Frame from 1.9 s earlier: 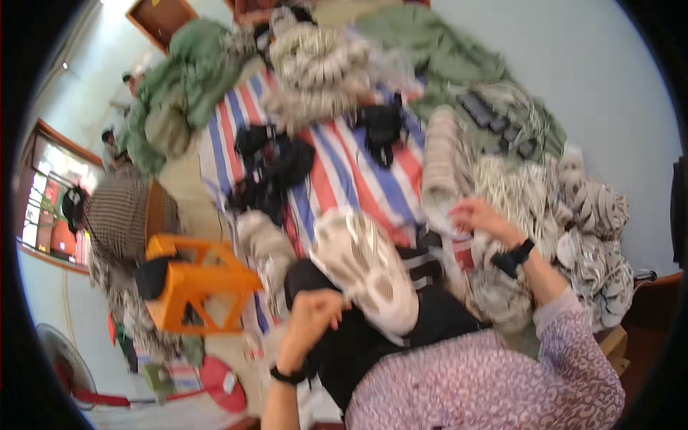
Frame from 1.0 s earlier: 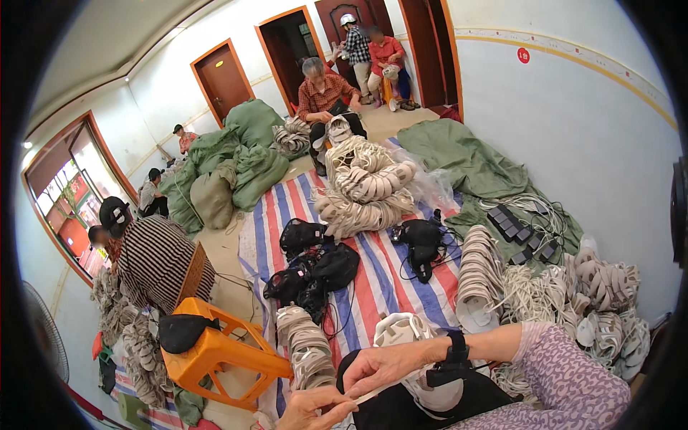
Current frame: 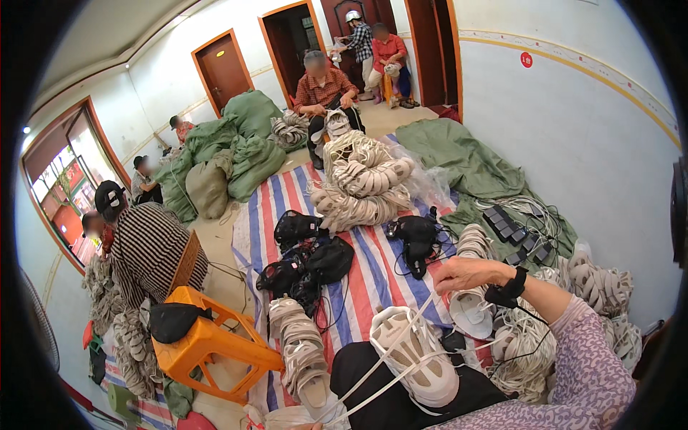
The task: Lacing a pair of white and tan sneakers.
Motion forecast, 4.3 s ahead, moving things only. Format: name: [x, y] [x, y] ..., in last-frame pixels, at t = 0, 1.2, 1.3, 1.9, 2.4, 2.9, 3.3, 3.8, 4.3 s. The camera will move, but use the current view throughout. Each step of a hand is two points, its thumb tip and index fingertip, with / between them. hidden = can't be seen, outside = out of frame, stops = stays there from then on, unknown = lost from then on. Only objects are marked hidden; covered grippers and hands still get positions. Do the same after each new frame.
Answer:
white flat shoelace: [382, 360] [396, 384] [401, 388] [414, 386] [414, 382] [398, 360] [406, 365] stops
left hand: [322, 425]/outside [385, 394]/[390, 395] [389, 385]/[395, 388] [404, 380]/[407, 388] [406, 378]/[404, 389] [403, 370]/[398, 368] [411, 377]/[401, 369] [417, 376]/[405, 369] [418, 373]/[407, 364]
right hand: [440, 291]/[439, 293] [416, 386]/[413, 377] [419, 387]/[413, 377] [426, 383]/[429, 375] [424, 384]/[431, 377] [409, 355]/[408, 352] [414, 364]/[409, 361] stops

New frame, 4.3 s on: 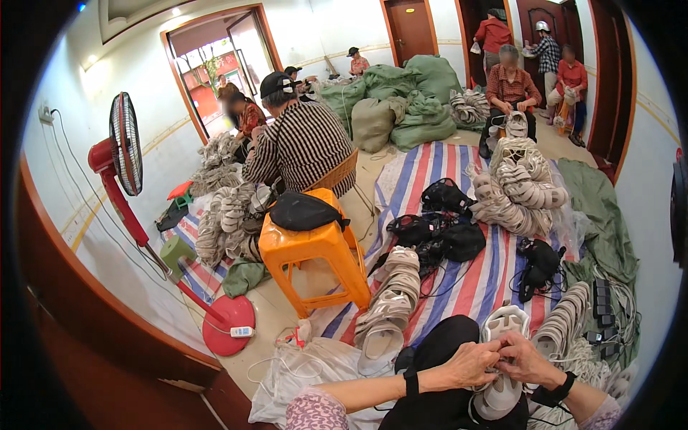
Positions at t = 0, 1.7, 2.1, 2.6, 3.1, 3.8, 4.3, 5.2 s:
white flat shoelace: [496, 360] [496, 359] [521, 341] [501, 363] [501, 360] [504, 358] [500, 358] [493, 370]
left hand: [494, 374]/[492, 360] [493, 368]/[489, 360] [483, 363]/[483, 361] [487, 383]/[486, 372] [486, 384]/[483, 373] [490, 374]/[490, 387] [483, 381]/[489, 375] [472, 364]/[477, 360]
right hand: [497, 367]/[495, 360] [499, 363]/[501, 357] [595, 263]/[597, 266] [514, 356]/[515, 347] [528, 337]/[530, 327] [529, 334]/[527, 333] [601, 264]/[600, 263] [520, 377]/[517, 384]

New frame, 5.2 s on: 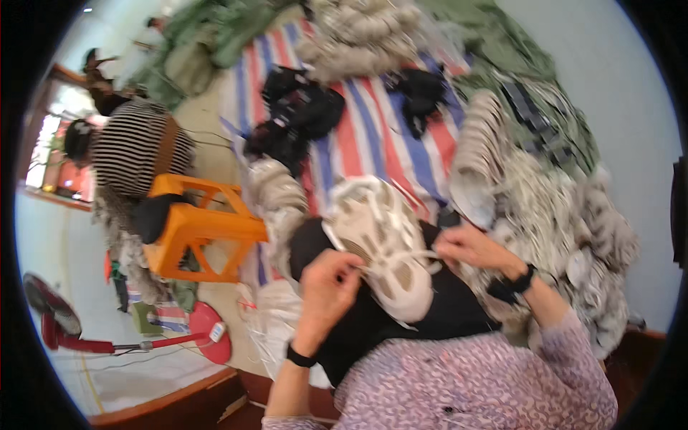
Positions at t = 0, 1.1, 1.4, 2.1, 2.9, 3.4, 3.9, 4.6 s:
white flat shoelace: [392, 259] [396, 242] [391, 250] [395, 253] [402, 247] [395, 256] [394, 254] [391, 247]
left hand: [356, 269]/[358, 263] [269, 243]/[274, 234] [217, 274]/[223, 271] [345, 252]/[350, 238] [383, 242]/[380, 230] [384, 257]/[386, 240] [386, 257]/[388, 241] [391, 256]/[389, 244]
right hand: [438, 248]/[442, 255] [617, 236]/[618, 234] [646, 233]/[648, 228] [600, 193]/[586, 177] [427, 239]/[415, 240] [407, 252]/[404, 252] [403, 254]/[401, 252] [401, 253]/[399, 251]

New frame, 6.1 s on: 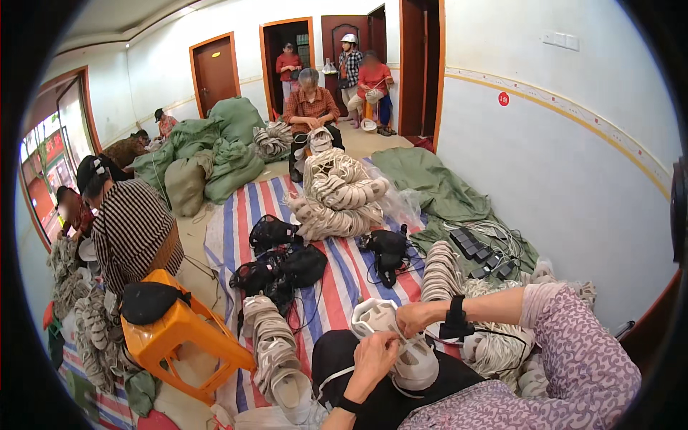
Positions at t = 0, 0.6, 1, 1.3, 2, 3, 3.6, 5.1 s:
white flat shoelace: [405, 344] [402, 344] [344, 372] [394, 342] [398, 343] [371, 364] [359, 366] [395, 345]
left hand: [394, 340]/[396, 335] [395, 338]/[397, 336] [403, 339]/[392, 326] [360, 324]/[371, 327] [241, 340]/[246, 336] unknown
right hand: [409, 336]/[408, 334] [411, 337]/[409, 329] [371, 335]/[373, 332] [408, 300]/[408, 298] [420, 338]/[421, 334] [415, 334]/[406, 334] [415, 328]/[417, 333] unknown

